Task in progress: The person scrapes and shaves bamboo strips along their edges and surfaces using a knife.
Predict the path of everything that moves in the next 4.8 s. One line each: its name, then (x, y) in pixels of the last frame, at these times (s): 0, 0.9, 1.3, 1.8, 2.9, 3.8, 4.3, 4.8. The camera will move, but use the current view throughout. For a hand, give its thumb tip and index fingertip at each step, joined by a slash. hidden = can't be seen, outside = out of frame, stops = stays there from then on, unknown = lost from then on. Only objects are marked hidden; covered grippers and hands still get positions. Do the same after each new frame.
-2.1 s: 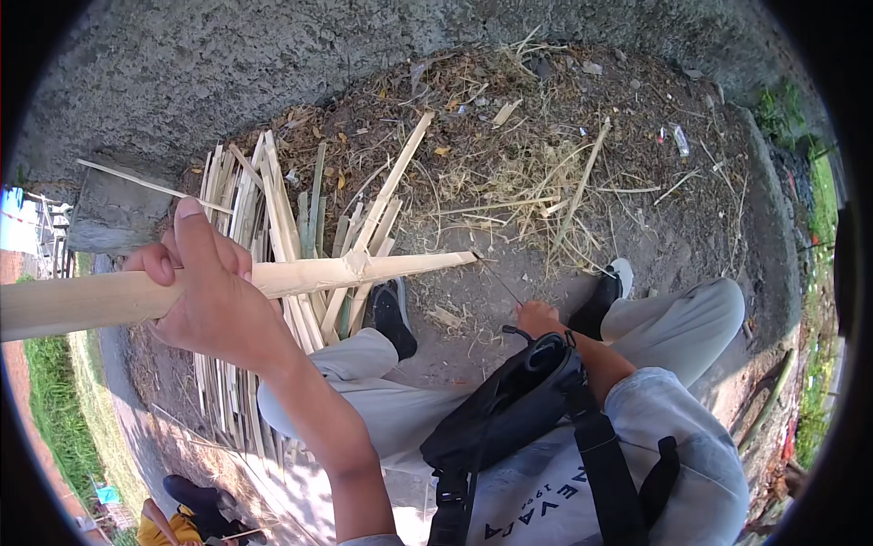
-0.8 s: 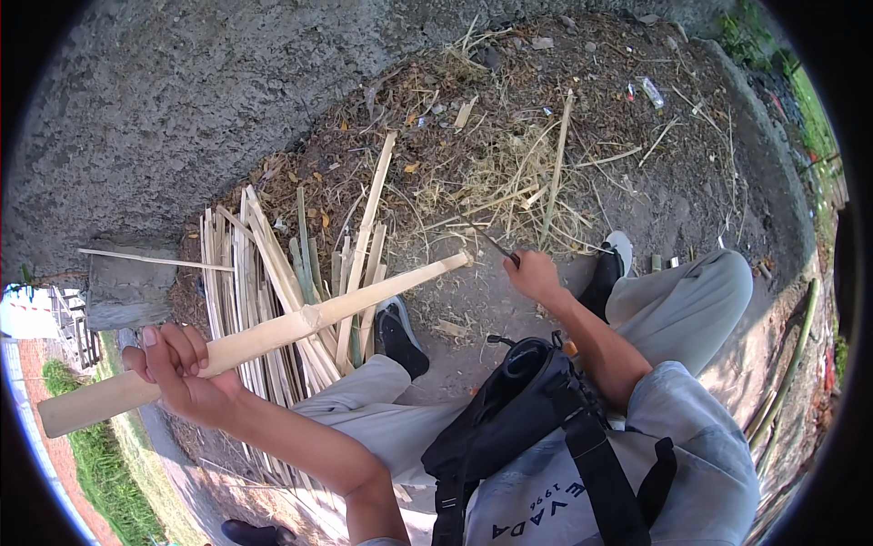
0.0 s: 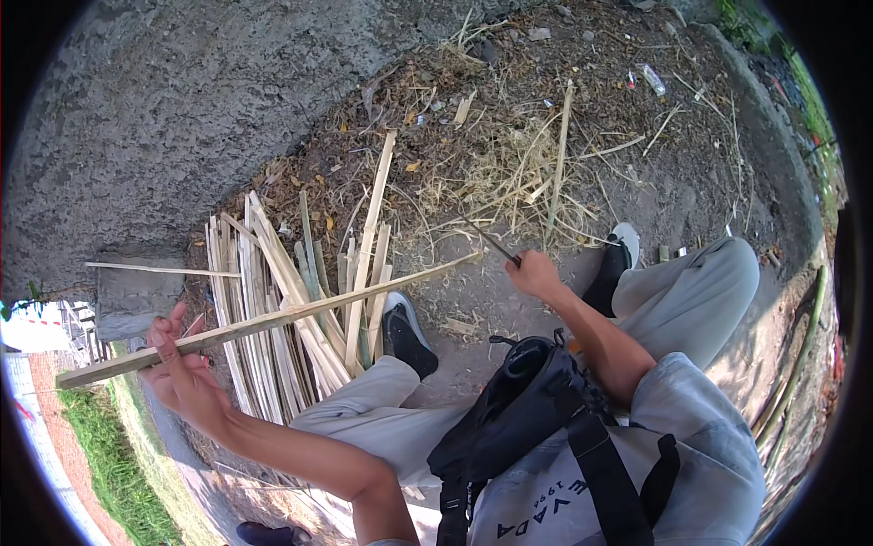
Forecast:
long split bamboo strip: (270, 321) (275, 332) (273, 337) (272, 325) (292, 320) (306, 326) (302, 315) (310, 320)
long dark-bladed knife: (495, 244) (498, 266) (501, 265) (451, 252) (345, 267) (427, 258) (447, 250) (412, 256)
left hand: (155, 331)/(159, 326) (147, 351)/(133, 347) (142, 364)/(129, 350) (133, 371)/(129, 320) (143, 395)/(196, 341) (147, 405)/(192, 351) (135, 386)/(181, 335) (134, 402)/(181, 363)
right hand: (507, 261)/(518, 265) (515, 279)/(524, 284) (516, 277)/(527, 283) (483, 263)/(495, 284) (411, 291)/(433, 304) (460, 276)/(474, 285) (475, 265)/(489, 278) (451, 271)/(465, 289)

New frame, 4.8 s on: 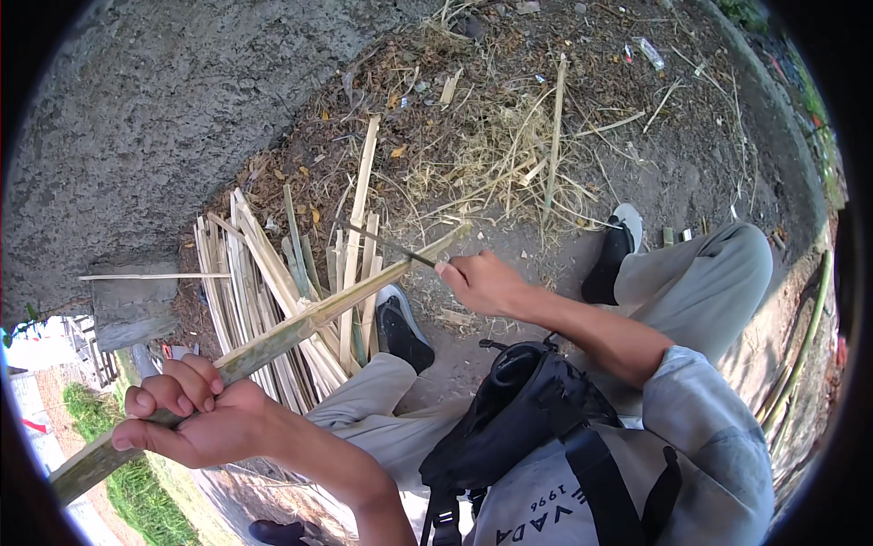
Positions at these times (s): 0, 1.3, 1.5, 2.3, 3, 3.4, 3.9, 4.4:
long split bamboo strip: (280, 339) (273, 355) (270, 354) (183, 358) (156, 245) (164, 302) (118, 278) (139, 248)
long dark-bladed knife: (400, 248) (453, 251) (350, 286) (319, 260) (391, 256) (362, 282) (288, 240) (369, 201)
left hand: (113, 439)/(152, 396) (142, 443)/(172, 416) (138, 438)/(166, 406) (111, 386)/(163, 352) (101, 274)/(90, 123) (21, 237)/(64, 282) (25, 195)/(68, 273) unknown
right hand: (443, 263)/(459, 280) (472, 261)/(483, 274) (420, 299)/(440, 306) (401, 278)/(432, 298) (426, 297)/(453, 298) (395, 316)/(434, 329) (374, 270)/(422, 308) (444, 235)/(464, 284)

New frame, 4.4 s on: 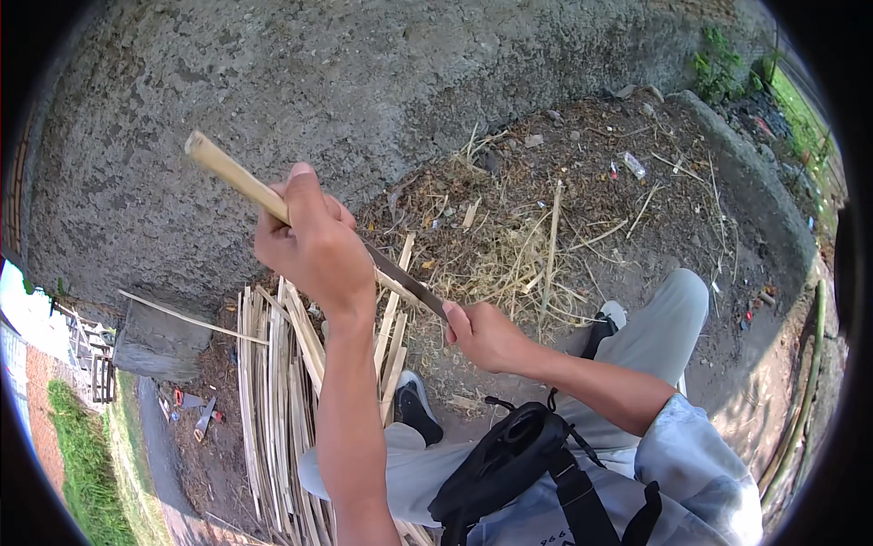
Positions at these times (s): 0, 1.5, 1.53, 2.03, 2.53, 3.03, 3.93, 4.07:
long split bamboo strip: (341, 251) (324, 270) (325, 271) (334, 264) (327, 267) (323, 265) (335, 243) (325, 241)
long dark-bladed knife: (406, 281) (382, 285) (376, 283) (402, 288) (386, 287) (385, 288) (428, 299) (396, 244)
left hand: (299, 161)/(311, 205) (273, 197)/(288, 232) (272, 192)/(287, 227) (277, 177)/(288, 220) (272, 185)/(285, 221) (265, 186)/(278, 229) (303, 166)/(324, 192) (299, 168)/(321, 191)
right hand: (446, 301)/(458, 336) (428, 300)/(460, 342) (427, 299)/(457, 342) (444, 311)/(464, 343) (434, 310)/(458, 338) (431, 310)/(452, 338) (452, 305)/(473, 335) (446, 290)/(466, 327)

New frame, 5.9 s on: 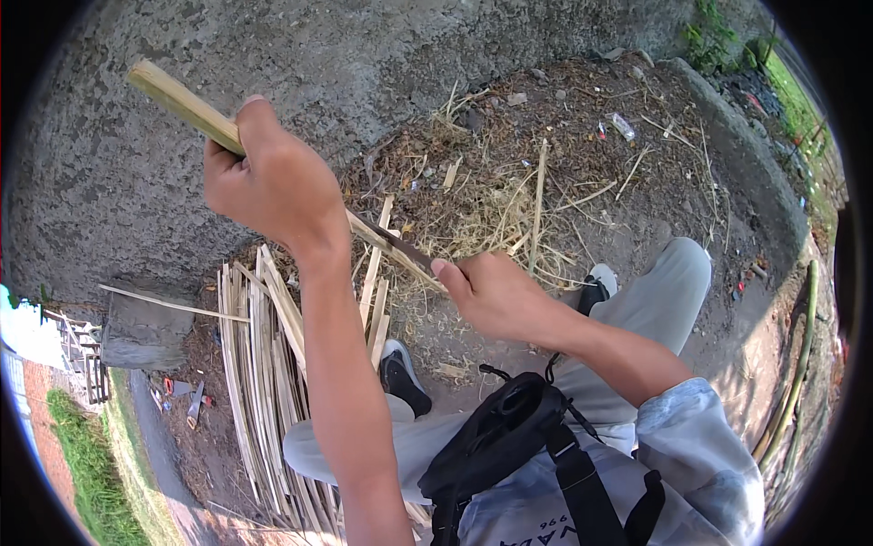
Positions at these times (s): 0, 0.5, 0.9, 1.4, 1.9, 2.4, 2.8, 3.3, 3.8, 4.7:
long split bamboo strip: (321, 203) (297, 215) (297, 212) (278, 225) (301, 222) (283, 240) (278, 241) (262, 239) (272, 212) (290, 239)
long dark-bladed knife: (402, 247) (370, 239) (389, 248) (346, 234) (435, 287) (464, 298) (445, 286) (456, 228) (329, 225) (372, 267)
left hand: (250, 100)/(273, 126) (222, 121)/(242, 144) (225, 120)/(240, 143) (210, 138)/(226, 158) (223, 123)/(234, 146) (178, 160)/(191, 203) (172, 167)/(183, 205) (175, 158)/(182, 194) (211, 125)/(217, 146) (192, 154)/(204, 196)
right hand: (439, 263)/(465, 299) (419, 256)/(448, 296) (425, 264)/(462, 297) (401, 259)/(441, 296) (456, 305)/(475, 316) (476, 301)/(503, 306) (477, 299)/(511, 298) (504, 270)/(541, 286) (375, 244)/(402, 275) (397, 285)/(415, 305)

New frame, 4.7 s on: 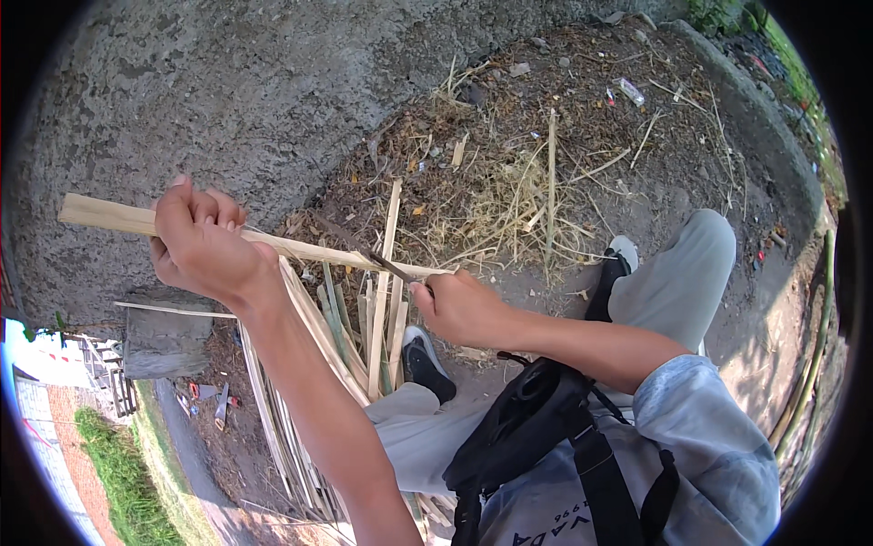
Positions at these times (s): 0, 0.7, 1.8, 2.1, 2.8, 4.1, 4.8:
long split bamboo strip: (289, 247) (288, 258) (274, 251) (274, 254) (265, 298) (282, 344) (303, 337)
long dark-bladed knife: (382, 262) (380, 272) (371, 269) (386, 267) (324, 285) (324, 322) (437, 285)
left hand: (177, 173)/(194, 214) (186, 191)/(202, 228) (169, 194)/(178, 219) (164, 205)/(172, 235) (153, 272)/(163, 306) (163, 369)/(168, 388) (176, 381)/(173, 400)
right hand: (409, 279)/(429, 298) (387, 284)/(417, 303) (394, 281)/(418, 298) (407, 289)/(428, 302) (386, 300)/(410, 313) (389, 327)/(409, 327) (448, 291)/(465, 302)

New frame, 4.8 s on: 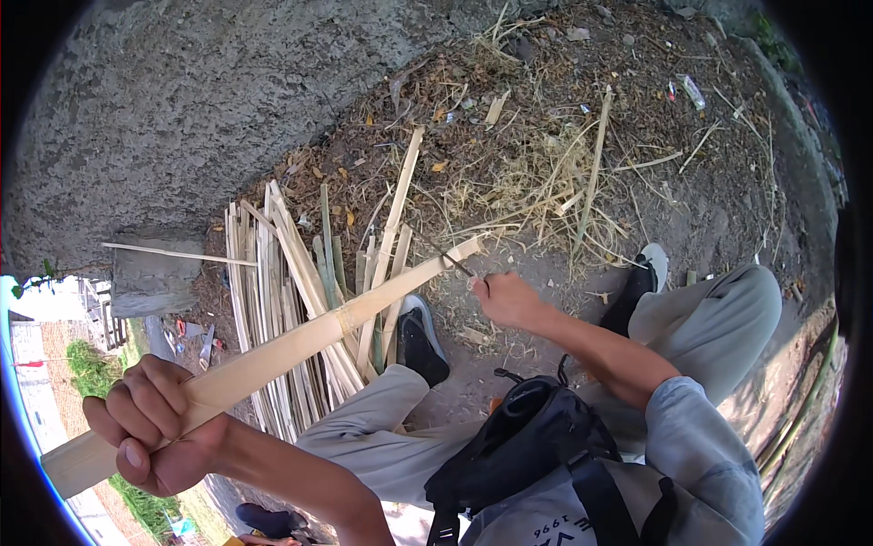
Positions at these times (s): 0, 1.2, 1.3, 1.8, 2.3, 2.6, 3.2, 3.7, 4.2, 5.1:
long split bamboo strip: (280, 355) (251, 414) (249, 403) (266, 388) (303, 377) (287, 373) (305, 368) (299, 345) (282, 335) (279, 335)
long dark-bladed knife: (452, 261) (373, 276) (379, 276) (404, 268) (434, 252) (437, 255) (466, 254) (431, 252) (397, 284) (432, 256)
left hand: (128, 438)/(132, 442) (179, 486)/(162, 474) (172, 463)/(158, 457) (176, 480)/(158, 468) (187, 488)/(171, 471) (164, 489)/(155, 472) (181, 494)/(164, 475) (150, 462)/(139, 446) (136, 403)/(132, 405) (121, 404)/(119, 406)
right hand: (464, 272)/(480, 284) (412, 313)/(438, 316) (422, 297)/(449, 307) (440, 293)/(463, 305) (460, 273)/(480, 288) (455, 276)/(473, 290) (473, 268)/(491, 283) (470, 271)/(484, 284) (433, 293)/(452, 298) (452, 277)/(468, 283)

